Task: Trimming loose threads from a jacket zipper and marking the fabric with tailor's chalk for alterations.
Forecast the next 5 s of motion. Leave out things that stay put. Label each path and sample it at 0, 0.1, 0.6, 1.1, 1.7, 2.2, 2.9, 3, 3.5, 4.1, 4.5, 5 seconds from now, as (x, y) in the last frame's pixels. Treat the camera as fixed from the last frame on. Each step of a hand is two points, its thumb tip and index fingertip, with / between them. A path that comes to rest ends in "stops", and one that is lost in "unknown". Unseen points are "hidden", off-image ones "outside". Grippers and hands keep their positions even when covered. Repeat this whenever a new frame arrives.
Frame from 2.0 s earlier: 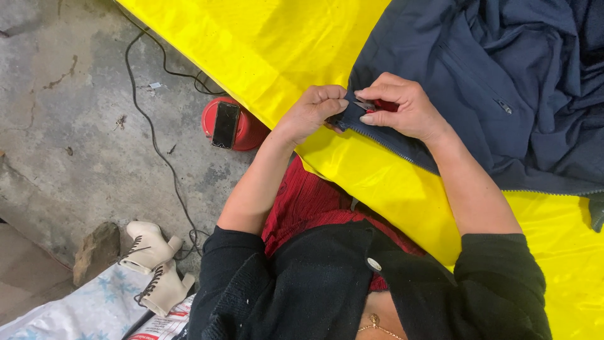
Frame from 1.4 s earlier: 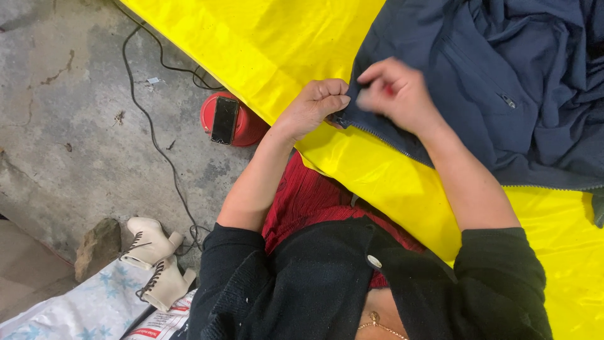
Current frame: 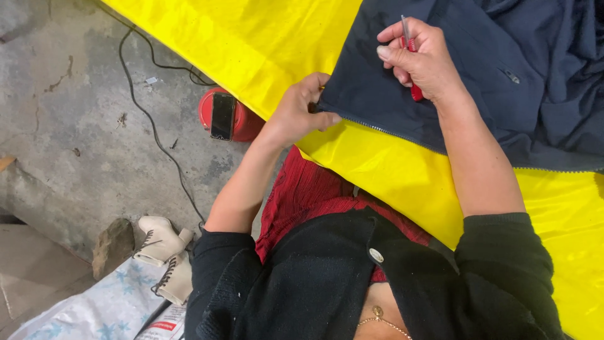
navy zip jacket: (486, 76) (482, 76) (484, 77) (483, 76) (495, 74) (533, 70) (560, 67) (559, 68) (552, 68) (539, 65) (558, 68) (506, 85)
red thread snips: (412, 61) (411, 61) (410, 61) (410, 60) (418, 59) (475, 30) (533, 20) (531, 22) (519, 22) (487, 29) (522, 18) outside
left hand: (344, 112)/(344, 89) (340, 112)/(340, 90) (335, 102)/(328, 107) (322, 89)/(333, 100) (349, 81)/(333, 89) (356, 70)/(366, 35) (451, 90)/(465, 38) (421, 64)/(435, 1) (333, 11)/(328, 1) outside outside outside
right hand: (380, 47)/(379, 42) (382, 47)/(381, 41) (377, 53)/(378, 46) (380, 48)/(378, 43) (384, 46)/(378, 40) outside/(477, 1) outside outside outside (453, 12)/outside outside (566, 115)/(570, 94)

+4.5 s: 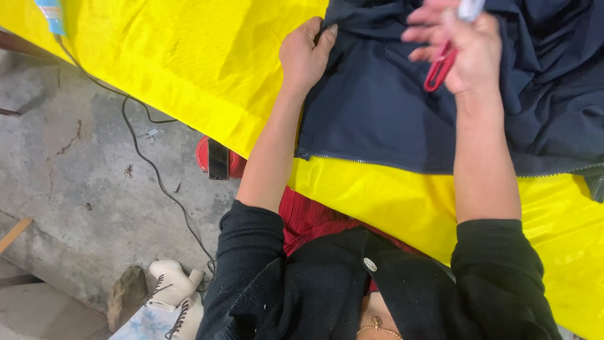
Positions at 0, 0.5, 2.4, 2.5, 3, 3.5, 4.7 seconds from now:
navy zip jacket: (505, 83) (465, 102) (468, 97) (458, 98) (460, 75) (479, 80) (468, 85)
red thread snips: (446, 55) (575, 126) hidden (596, 226) stops
blue-headed brush with wooden handle: hidden hidden (591, 82) (466, 78) (456, 96) (395, 84) (353, 106)
left hand: (333, 27)/(318, 47) (326, 18)/(316, 32) (339, 58)/(315, 7) (335, 60)/(316, 5) (334, 59)/(319, 3) (332, 44)/(321, 30) (326, 34)/(308, 47)
right hand: (444, 12)/(426, 7) (521, 124)/(523, 104) outside/(596, 67) (494, 90)/(471, 70) (474, 101)/(444, 92) (412, 90)/(385, 82) (365, 108)/(342, 104)

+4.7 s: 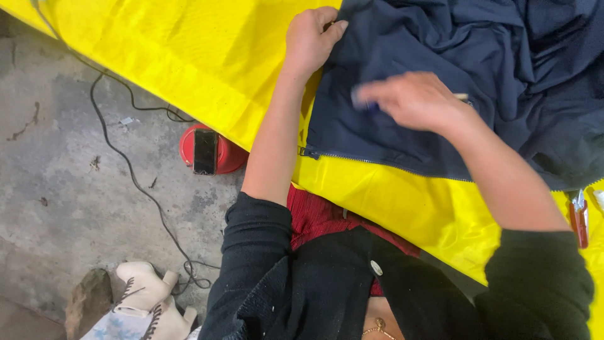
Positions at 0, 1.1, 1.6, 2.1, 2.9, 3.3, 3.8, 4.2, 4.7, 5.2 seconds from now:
navy zip jacket: (477, 85) (469, 96) (470, 96) (471, 98) (469, 96) (479, 87) (476, 82) (482, 76) (482, 80) (489, 79)
blue-headed brush with wooden handle: (368, 97) (339, 112) (367, 120) (365, 142) (448, 154) (406, 125) (417, 129) (407, 100) (382, 93) (370, 90)
left hand: (344, 23)/(325, 35) (343, 17)/(334, 22) (340, 19)/(340, 16) (342, 22)/(341, 14) (341, 18)/(338, 20) (343, 21)/(339, 19) (341, 20)/(336, 20) (340, 19)/(334, 28) (340, 18)/(338, 25) (343, 16)/(339, 25)
right hand: (381, 101)/(357, 95) (352, 117)/(332, 102) (380, 125)/(358, 112) (383, 139)/(351, 140) (472, 142)/(433, 150) (417, 123)/(392, 124) (430, 129)/(402, 128) (422, 105)/(395, 97) (397, 98)/(371, 89) (383, 94)/(358, 86)

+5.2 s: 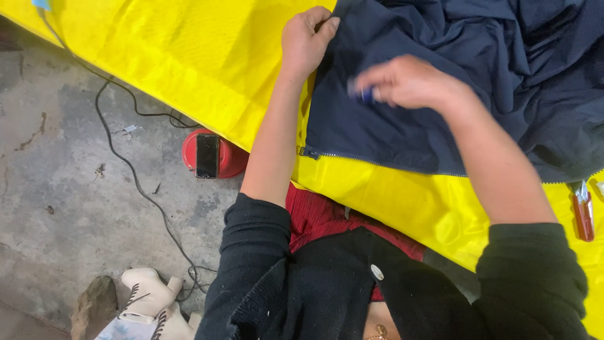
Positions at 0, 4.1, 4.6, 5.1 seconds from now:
blue-headed brush with wooden handle: (365, 91) (325, 116) (346, 151) (396, 148)
right hand: (379, 94)/(353, 87) (334, 118)/(313, 108) (359, 156)/(338, 151) (415, 150)/(395, 139)

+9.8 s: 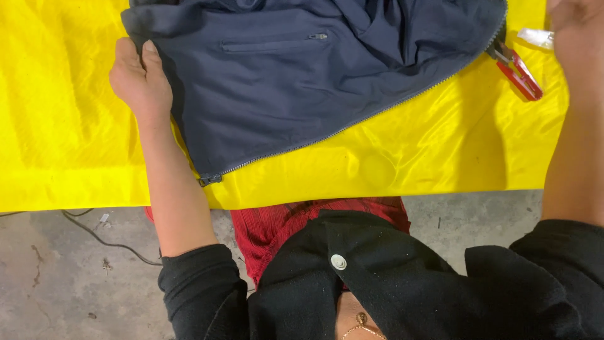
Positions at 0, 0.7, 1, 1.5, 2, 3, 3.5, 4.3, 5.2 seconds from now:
navy zip jacket: (316, 61) (315, 56) (318, 55) (313, 48) (320, 53) (320, 51) (334, 37) (316, 42) (324, 49)
red thread snips: (516, 73) (514, 66) (526, 91) (389, 63) (436, 112) (441, 131) stops
small clear spray bottle with white top: (539, 39) (539, 39) (539, 39) (539, 39) (539, 39) outside (229, 53) (169, 61) (222, 180)
left hand: (145, 42)/(145, 63) (141, 42)/(142, 65) (132, 44)/(130, 39) (155, 54)/(160, 40) (172, 68)/(169, 46) (164, 61)/(158, 33) (173, 66)/(168, 39) (143, 50)/(152, 40) (139, 46)/(136, 37)
right hand: (549, 0)/(549, 20) (499, 67)/(513, 62) (530, 55)/(535, 44) (407, 54)/(405, 32) (439, 111)/(442, 87) (462, 9)/outside (249, 57)/(222, 35) (183, 57)/(171, 35) (245, 175)/(226, 168)

